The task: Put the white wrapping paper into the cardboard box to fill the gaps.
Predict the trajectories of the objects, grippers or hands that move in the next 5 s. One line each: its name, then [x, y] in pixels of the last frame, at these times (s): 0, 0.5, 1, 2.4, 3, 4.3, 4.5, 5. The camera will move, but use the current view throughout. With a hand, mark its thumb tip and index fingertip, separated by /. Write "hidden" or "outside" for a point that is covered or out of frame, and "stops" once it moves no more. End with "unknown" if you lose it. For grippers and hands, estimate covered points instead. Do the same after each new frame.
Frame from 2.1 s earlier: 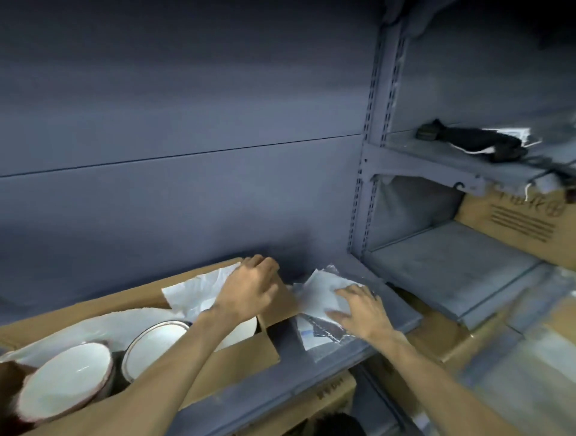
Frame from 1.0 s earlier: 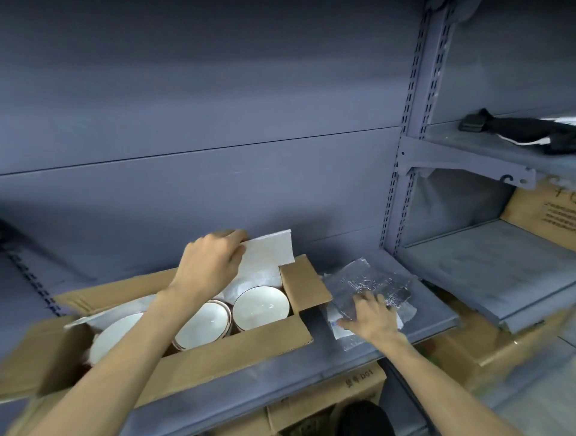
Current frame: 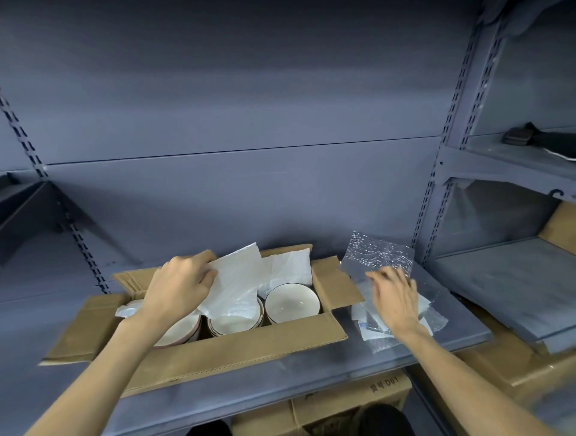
white wrapping paper sheet: [234, 277] [237, 268] [238, 277] [217, 294] [146, 334] [169, 337] [169, 340] [173, 327]
white bubble wrapping sheet: hidden hidden hidden [313, 239] [209, 261] [205, 315] [211, 323] [206, 313]
large silver insulation pad: [378, 256] [398, 290] stops
left hand: [209, 270]/[212, 266] [216, 262]/[219, 257] [219, 268]/[222, 265] [197, 283]/[198, 281] [123, 321]/[130, 316] [158, 334]/[167, 336] [159, 341]/[160, 344] [163, 316]/[168, 289]
right hand: [379, 288]/[372, 276] [360, 319]/[357, 315] [358, 323]/[361, 317] [341, 226]/[334, 228] [262, 246]/[254, 247] [241, 307]/[239, 291] [247, 325]/[252, 323] [245, 300]/[237, 283]

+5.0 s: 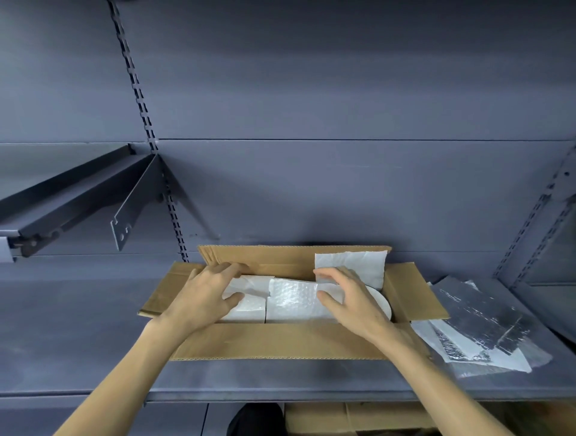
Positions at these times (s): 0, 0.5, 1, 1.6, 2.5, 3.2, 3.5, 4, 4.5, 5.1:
white wrapping paper sheet: [245, 304] [238, 304] [204, 298] [212, 304] stops
white bubble wrapping sheet: [297, 300] [286, 309] [287, 308] [265, 299] stops
square white wrapping sheet: hidden hidden hidden [436, 336] [494, 276] [375, 257] [358, 283] [362, 300] [359, 306] [364, 308]
left hand: [241, 293]/[247, 269] [235, 281]/[246, 276] [266, 295]/[265, 295] [408, 281]/[410, 273] [416, 283]/[425, 272] [343, 259]/[344, 236] [319, 264]/[327, 265] [332, 288]/[333, 288] [334, 313]/[341, 306] [346, 295]/[352, 286]
right hand: [320, 293]/[313, 275] [309, 295]/[299, 293] [305, 292]/[294, 291] [483, 344]/[472, 342] [524, 287]/[519, 293] [424, 259]/[419, 259] [395, 287]/[395, 253] [395, 287]/[391, 289] [394, 313]/[395, 314] [384, 301]/[381, 303]

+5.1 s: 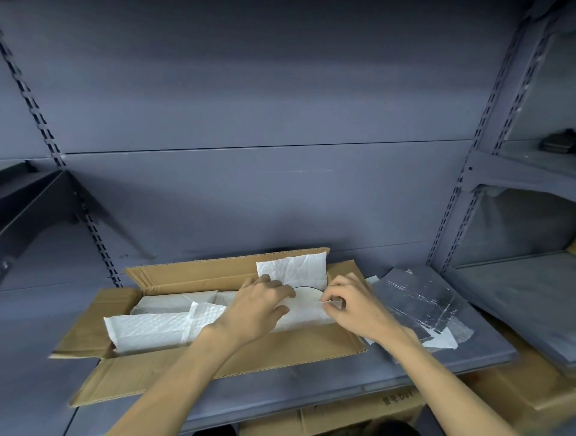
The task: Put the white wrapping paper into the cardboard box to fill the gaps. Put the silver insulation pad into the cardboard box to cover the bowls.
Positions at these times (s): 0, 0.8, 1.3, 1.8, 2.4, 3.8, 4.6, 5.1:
square white wrapping sheet: [304, 312] [320, 310] [316, 311] [316, 310] [309, 308] hidden hidden hidden
large silver insulation pad: [416, 301] [421, 295] [417, 251] [400, 257] [329, 260] [273, 302] [301, 303] [309, 304]
left hand: [286, 302]/[292, 292] [315, 291]/[307, 257] [308, 295]/[292, 249] [312, 305]/[291, 256] [297, 304]/[300, 295] [250, 277]/[255, 277] [295, 326]/[291, 283] [300, 314]/[305, 288]
right hand: [324, 302]/[321, 305] [407, 322]/[415, 299] [426, 279]/[418, 282] [423, 277]/[415, 276] [327, 288]/[320, 284] [282, 297]/[281, 274] [318, 324]/[302, 278] [317, 298]/[308, 288]

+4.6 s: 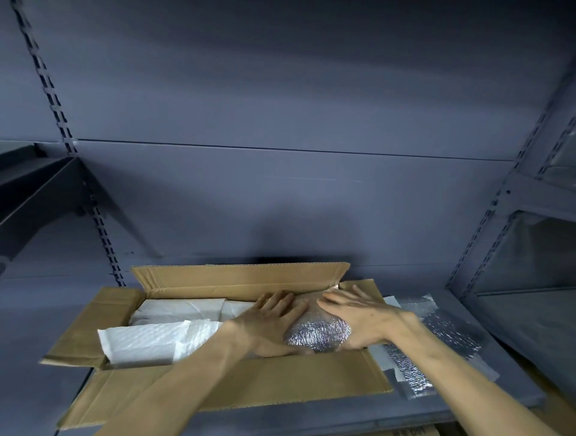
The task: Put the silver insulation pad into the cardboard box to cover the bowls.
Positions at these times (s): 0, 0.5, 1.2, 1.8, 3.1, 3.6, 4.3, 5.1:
large silver insulation pad: [320, 325] [329, 328] [332, 329] [333, 324] [333, 324] [333, 324] [333, 324] [309, 328]
silver insulation pad: [452, 333] [452, 333] [452, 333] [455, 335] [248, 311] [242, 311] [245, 325] [259, 328]
left hand: [309, 348]/[306, 299] [314, 335]/[320, 305] [333, 318]/[326, 309] [451, 339]/[447, 315] [196, 308]/[197, 306] [211, 322]/[227, 292] [247, 324]/[250, 299] [279, 351]/[277, 300]
right hand: [333, 348]/[318, 294] [333, 318]/[325, 307] [407, 341]/[412, 330] [453, 357]/[468, 343] [277, 302]/[274, 297] [264, 324]/[261, 303] [243, 348]/[246, 307] [318, 355]/[298, 293]

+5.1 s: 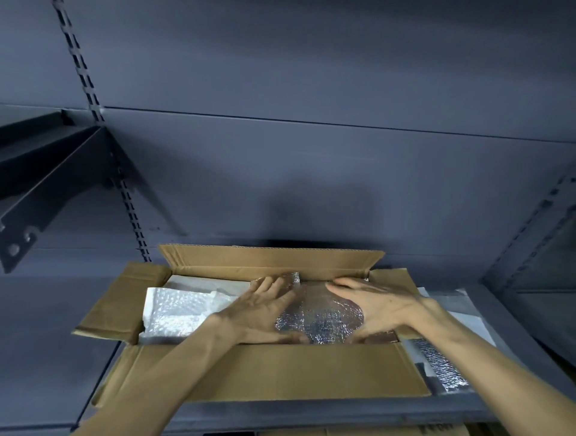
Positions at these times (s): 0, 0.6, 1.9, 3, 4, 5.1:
large silver insulation pad: [340, 316] [336, 318] [344, 316] [364, 326] [348, 313] [348, 313]
narrow silver insulation pad: [445, 366] [445, 366] [445, 366] [470, 320] [307, 271] [209, 308]
left hand: [306, 337]/[304, 285] [297, 340]/[312, 296] [312, 337]/[315, 287] [419, 315]/[404, 295] [302, 271]/[271, 281] [207, 313]/[215, 297]
right hand: [346, 343]/[325, 278] [349, 342]/[323, 281] [372, 332]/[329, 279] [470, 325]/[486, 343] [463, 349]/[462, 345] [442, 346]/[459, 336]

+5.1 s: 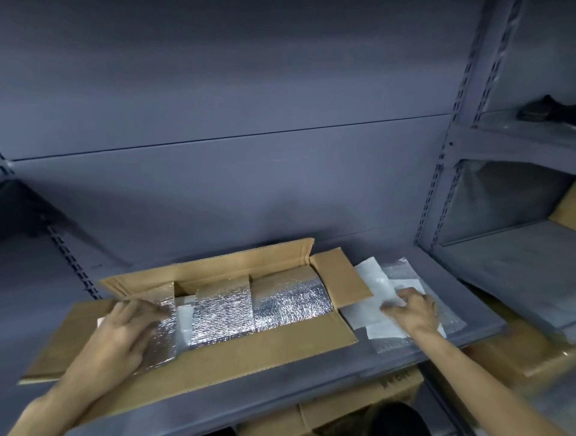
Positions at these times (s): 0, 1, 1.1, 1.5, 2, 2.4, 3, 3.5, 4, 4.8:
narrow silver insulation pad: [157, 325] [145, 329] [145, 328] [156, 330] [166, 332] [146, 341] hidden hidden hidden hidden
crumpled white wrapping paper: [371, 292] [371, 292] [371, 292] [362, 293] [257, 249] [173, 300] [132, 311] [138, 317] [136, 328] [145, 331]
left hand: [155, 331]/[163, 315] [141, 355]/[161, 296] [142, 364]/[165, 293] unknown
right hand: [381, 307]/[396, 295] [371, 302]/[383, 294] [371, 302]/[383, 296] [372, 301]/[381, 297] [271, 284]/[261, 248] [138, 334]/[129, 294] [93, 362]/[98, 302] [169, 339]/[161, 286] [168, 331]/[162, 302] [196, 345]/[169, 298]

